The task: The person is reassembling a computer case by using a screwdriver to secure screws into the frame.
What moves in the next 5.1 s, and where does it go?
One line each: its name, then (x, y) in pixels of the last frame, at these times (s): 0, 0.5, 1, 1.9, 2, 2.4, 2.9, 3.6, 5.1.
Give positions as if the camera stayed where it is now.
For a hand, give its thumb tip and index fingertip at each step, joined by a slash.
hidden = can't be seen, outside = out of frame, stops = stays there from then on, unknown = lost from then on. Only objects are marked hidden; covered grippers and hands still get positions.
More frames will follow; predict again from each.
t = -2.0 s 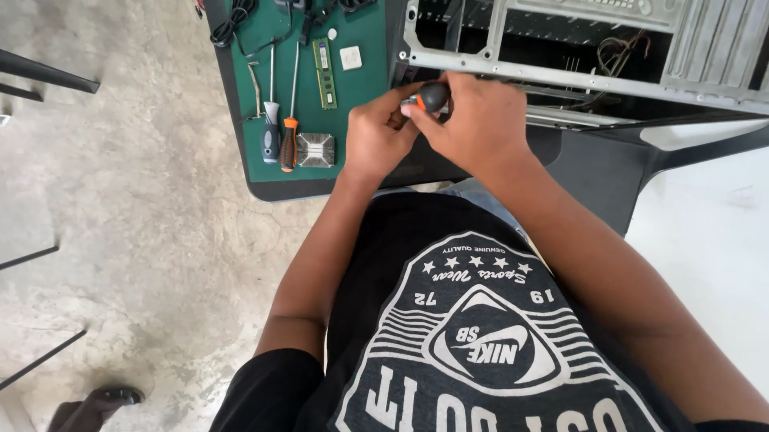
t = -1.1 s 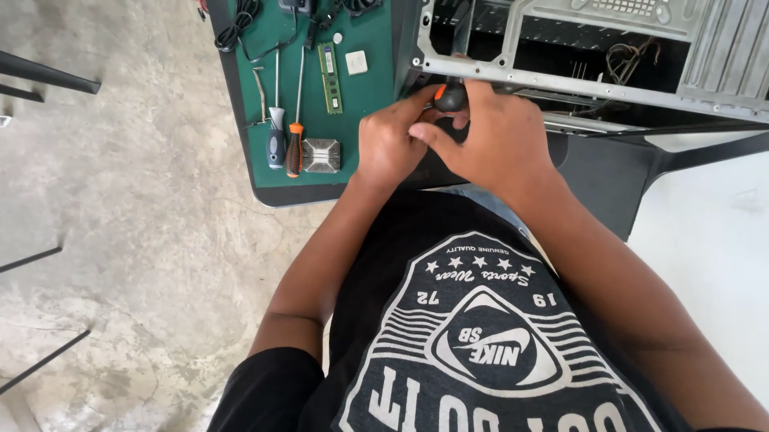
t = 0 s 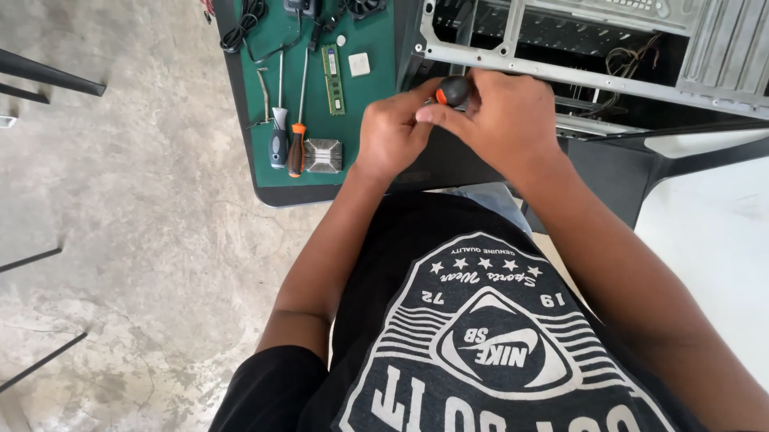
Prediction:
large black and orange screwdriver: (452, 92) (445, 96) (505, 172) (539, 201) (538, 198) (538, 199) (553, 195) (583, 190) (592, 175)
left hand: (434, 105)/(442, 83) (438, 118)/(436, 88) (374, 150)/(386, 131) (407, 154)/(411, 149) (405, 157)/(407, 150) (404, 160)/(404, 156) (422, 156)/(421, 151) (476, 124)/(477, 129) (518, 130)/(518, 131)
right hand: (421, 117)/(466, 86) (423, 106)/(457, 90) (495, 186)/(513, 155) (577, 215)/(571, 201) (577, 212)/(572, 198) (582, 213)/(571, 197) (600, 208)/(585, 197) (614, 215)/(615, 199) (608, 193)/(625, 184)

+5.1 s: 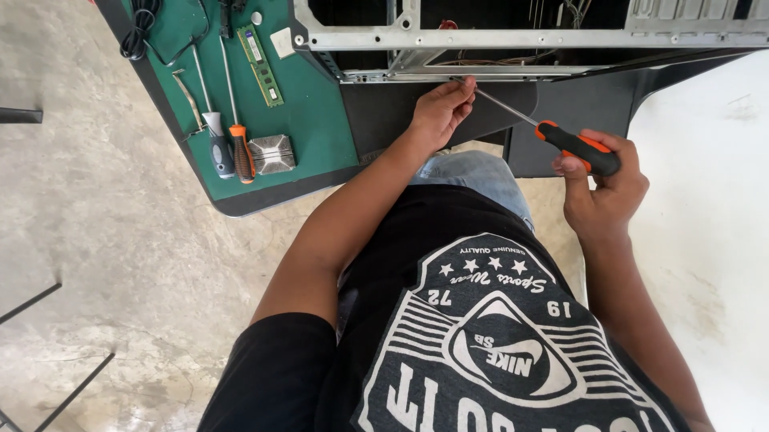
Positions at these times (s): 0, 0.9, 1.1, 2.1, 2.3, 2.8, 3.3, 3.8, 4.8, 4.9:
large black and orange screwdriver: (550, 132) (549, 132) (550, 132) (525, 86) (527, 70) (517, 67) (517, 66) (524, 69) (528, 67) (518, 75)
left hand: (473, 82)/(474, 82) (475, 87)/(476, 87) (476, 87)/(475, 89) (473, 102)/(465, 105) (489, 92)/(478, 79) (467, 74)/(485, 69) (477, 73)/(490, 68) (483, 86)/(491, 76) (497, 81)/(501, 54) (495, 89)/(496, 56)
right hand: (569, 151)/(588, 136) (567, 151)/(587, 137) (568, 149)/(587, 137) (501, 90)/(524, 72) (495, 82)/(524, 68) (489, 81)/(501, 48) (474, 78)/(529, 82) (464, 75)/(519, 76) (503, 87)/(524, 54) (488, 87)/(521, 56)

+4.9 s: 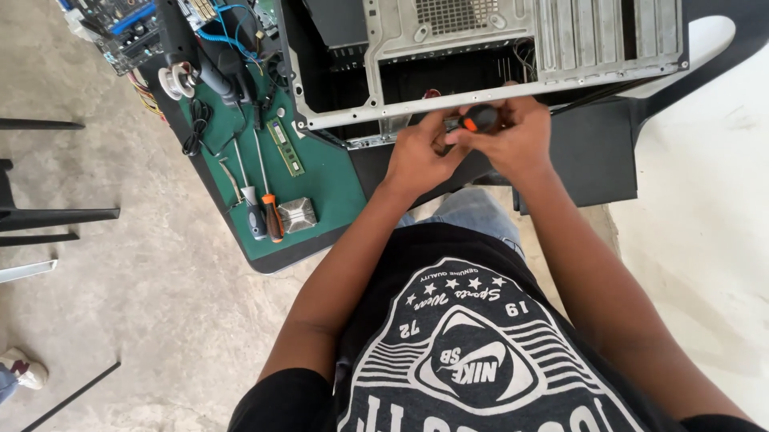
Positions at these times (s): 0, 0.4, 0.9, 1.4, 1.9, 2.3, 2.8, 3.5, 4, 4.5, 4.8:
large black and orange screwdriver: (477, 119) (483, 122) (479, 112) (477, 117) (466, 123) (474, 120) (474, 112) (483, 113) (466, 118) (493, 119) (472, 117)
left hand: (464, 133)/(459, 108) (461, 134)/(473, 112) (462, 127)/(467, 102) (460, 130)/(465, 108) (454, 133)/(455, 113) (456, 131)/(460, 112) (461, 129)/(463, 108) (464, 129)/(462, 109) (466, 130)/(456, 114) (469, 132)/(471, 121) (467, 131)/(458, 120)
right hand: (455, 132)/(477, 105) (461, 137)/(464, 112) (461, 132)/(462, 94) (438, 145)/(474, 106) (429, 126)/(478, 123) (446, 130)/(464, 111) (460, 131)/(462, 103) (459, 137)/(461, 104) (443, 137)/(478, 119) (477, 139)/(471, 113) (441, 147)/(483, 112)

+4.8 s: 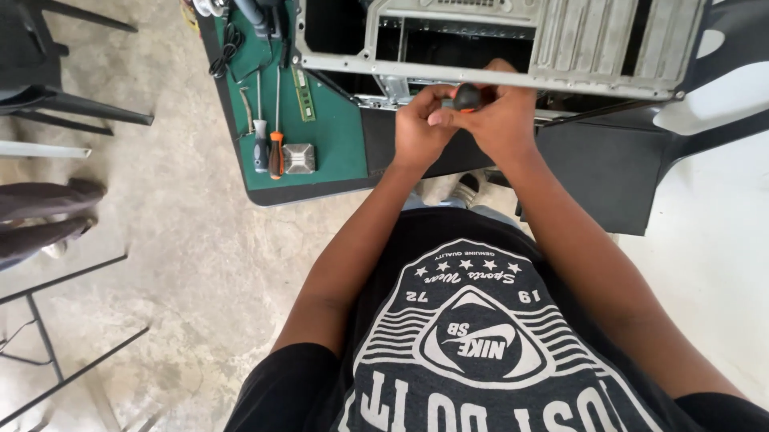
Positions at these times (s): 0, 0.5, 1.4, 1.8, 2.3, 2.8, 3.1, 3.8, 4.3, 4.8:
large black and orange screwdriver: (465, 97) (465, 94) (470, 96) (479, 93) (453, 91) (506, 185) (521, 173) (508, 170) (502, 170) (500, 168)
left hand: (462, 111)/(456, 99) (458, 109)/(456, 88) (457, 115)/(456, 89) (467, 101)/(472, 100) (453, 106)/(454, 89) (407, 152)/(413, 126) (404, 146)/(408, 133) (397, 139)/(404, 134) stops
right hand: (428, 118)/(478, 94) (452, 112)/(461, 80) (448, 120)/(459, 86) (461, 122)/(463, 84) (444, 107)/(459, 80) (487, 192)/(518, 169) (527, 182)/(558, 169) (523, 182)/(551, 165) (513, 184)/(542, 167) (506, 179)/(535, 163)

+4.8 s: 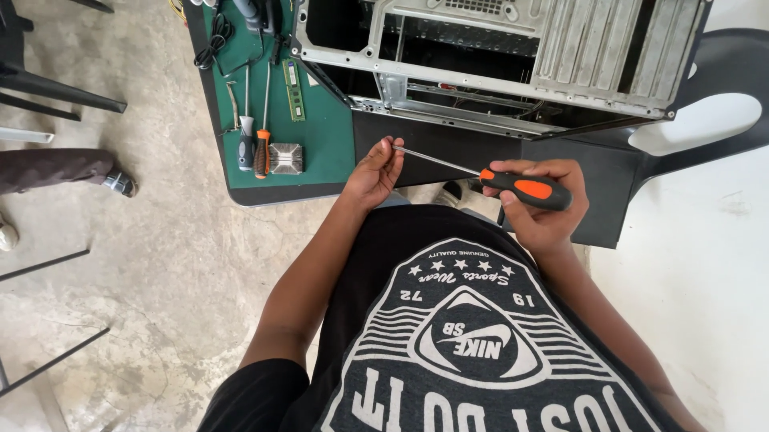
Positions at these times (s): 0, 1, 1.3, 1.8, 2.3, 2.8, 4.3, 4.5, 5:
large black and orange screwdriver: (497, 180) (537, 177) (560, 189) (586, 197) (609, 208) (617, 213) (599, 190) (598, 187) (590, 182)
small silver screw: (395, 146) (424, 148) (468, 129) (531, 123) (550, 121) hidden hidden hidden hidden
left hand: (384, 143)/(391, 139) (415, 137)/(424, 137) (462, 146)/(471, 143) (525, 161)/(530, 158) (507, 153)/(501, 142) (510, 141)/(491, 139) (499, 141)/(478, 147) (499, 141)/(481, 145) (495, 137)/(479, 139)
right hand: (504, 191)/(533, 177) (550, 181)/(563, 177) (567, 195)/(585, 193) (582, 205)/(607, 207) (608, 217)/(634, 222) (618, 222)/(642, 229) (596, 194)/(623, 197) (593, 192)/(620, 194) (588, 186)/(614, 188)

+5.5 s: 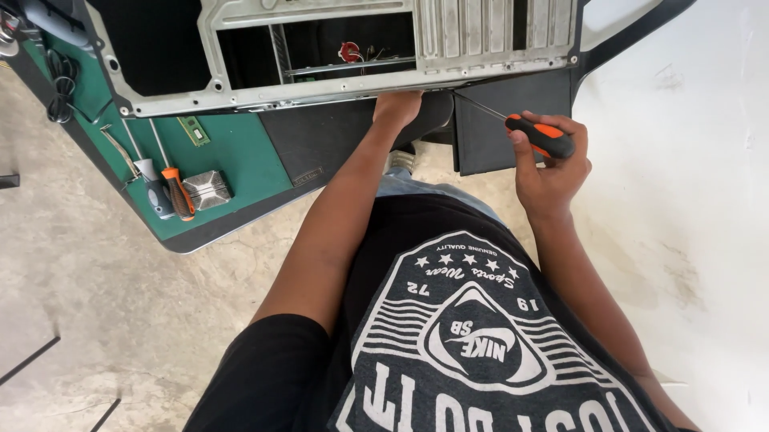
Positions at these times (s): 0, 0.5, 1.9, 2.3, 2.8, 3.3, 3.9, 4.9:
large black and orange screwdriver: (520, 124) (518, 114) (509, 62) (509, 68) (520, 84) (523, 82) (510, 94) (516, 68)
left hand: (418, 90)/(404, 94) (420, 96)/(405, 98) (493, 74)/(496, 46) (502, 81)/(517, 46) (498, 105)/(512, 74) (502, 109)/(511, 71) (495, 107)/(509, 83) (504, 96)/(507, 72)
right hand: (517, 130)/(543, 123) (496, 117)/(537, 108) (498, 73)/(516, 86) (492, 82)/(523, 81) (490, 90)/(534, 84) (495, 72)/(542, 130) (492, 85)/(534, 116) (507, 68)/(535, 86)

